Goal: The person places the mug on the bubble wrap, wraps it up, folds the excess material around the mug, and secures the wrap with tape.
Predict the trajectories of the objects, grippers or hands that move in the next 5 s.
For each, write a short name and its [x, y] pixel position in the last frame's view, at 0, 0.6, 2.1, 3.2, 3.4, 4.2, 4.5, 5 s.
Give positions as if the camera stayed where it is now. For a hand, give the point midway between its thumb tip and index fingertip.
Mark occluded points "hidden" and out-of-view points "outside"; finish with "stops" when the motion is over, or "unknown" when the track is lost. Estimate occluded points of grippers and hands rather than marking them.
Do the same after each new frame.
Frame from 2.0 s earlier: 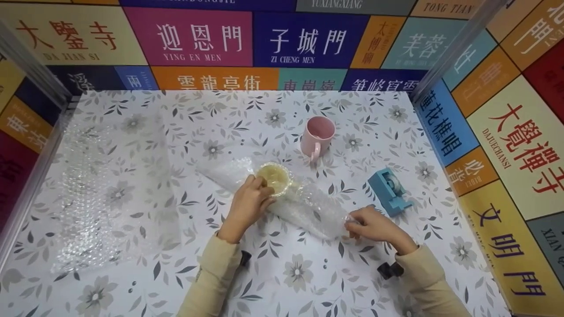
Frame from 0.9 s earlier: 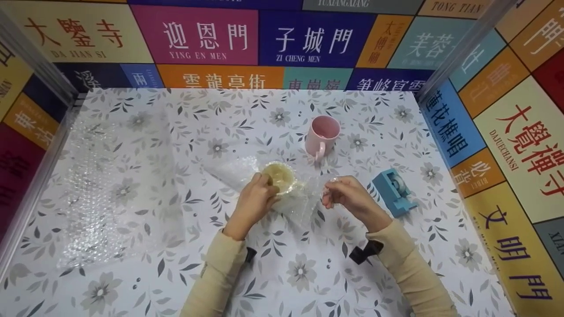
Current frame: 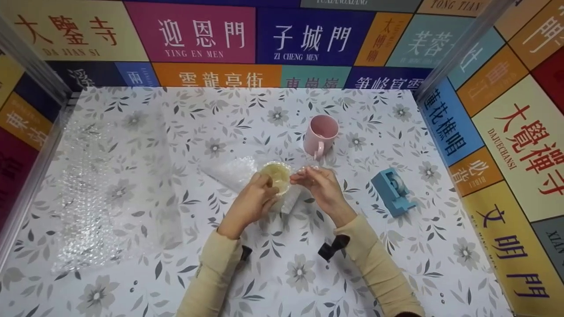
left hand: [282, 193] [286, 193] [287, 191] [282, 191] [281, 190] [276, 194] [234, 180] [223, 174]
right hand: [309, 167] [304, 166] [300, 162] [294, 165] [294, 167] [291, 172] stops

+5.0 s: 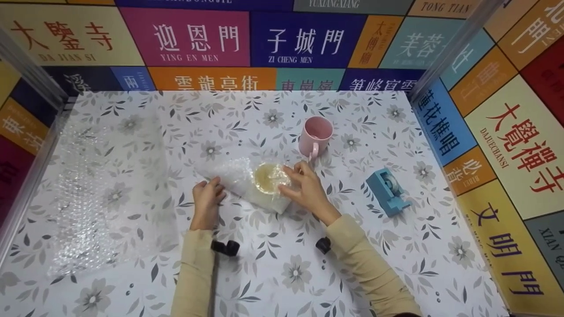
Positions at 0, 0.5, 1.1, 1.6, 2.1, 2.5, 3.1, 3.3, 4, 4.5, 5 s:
left hand: [218, 176] [230, 173] [242, 175] [249, 178] [253, 184] [246, 176] [255, 171] [256, 169] [264, 169] [263, 160] [262, 167]

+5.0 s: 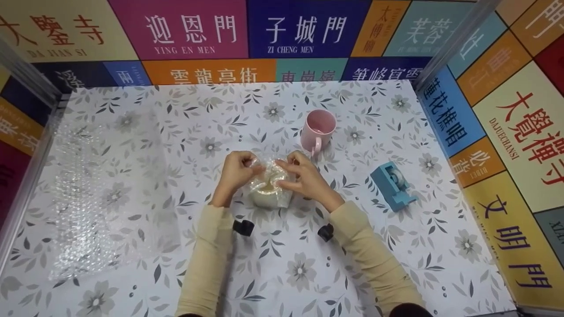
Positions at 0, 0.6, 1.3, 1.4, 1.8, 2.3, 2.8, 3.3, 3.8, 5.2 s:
piece of clear tape: hidden hidden hidden hidden hidden [405, 190] [408, 189] [410, 193] [410, 199] [407, 208]
right hand: [282, 168] [343, 202] [423, 204] [420, 203] [421, 192] [415, 189] [416, 186] [419, 189] [420, 194] [415, 208]

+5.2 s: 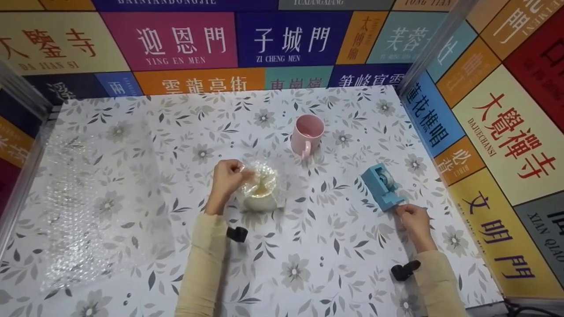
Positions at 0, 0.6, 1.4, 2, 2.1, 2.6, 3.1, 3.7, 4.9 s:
piece of clear tape: [396, 207] [395, 209] [398, 215] [325, 186] [305, 180] [259, 169] [259, 167] [256, 171] [253, 173]
right hand: [403, 206] [402, 210] [410, 219] [334, 184] [314, 178] [269, 168] [271, 164] [270, 167] [267, 167]

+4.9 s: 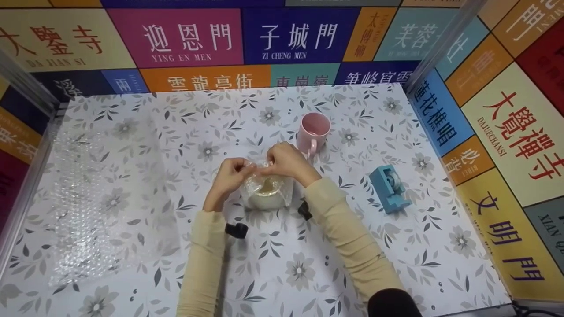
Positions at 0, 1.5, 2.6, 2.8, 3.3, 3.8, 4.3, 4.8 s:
piece of clear tape: [258, 171] [270, 162] [261, 170] [261, 170] [260, 170] [266, 166] stops
right hand: [273, 166] [285, 157] [272, 166] [271, 166] [271, 165] [278, 161] stops

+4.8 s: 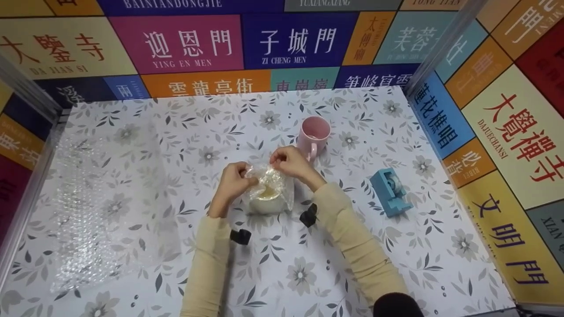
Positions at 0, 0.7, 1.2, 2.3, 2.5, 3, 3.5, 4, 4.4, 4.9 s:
pale yellow mug: [268, 192] [267, 192] [267, 192] [267, 192] [265, 186] [258, 156] [252, 141] stops
bubble wrap sheet: [270, 189] [269, 189] [269, 188] [267, 188] [265, 183] [258, 153] [252, 138] stops
left hand: [259, 175] [259, 175] [259, 171] [256, 181] [254, 174] [247, 144] [240, 128] [243, 130] [236, 132] [231, 146]
right hand: [279, 161] [277, 164] [281, 163] [296, 169] [295, 163] [286, 134] [278, 121] [276, 122] [281, 124] [286, 136]

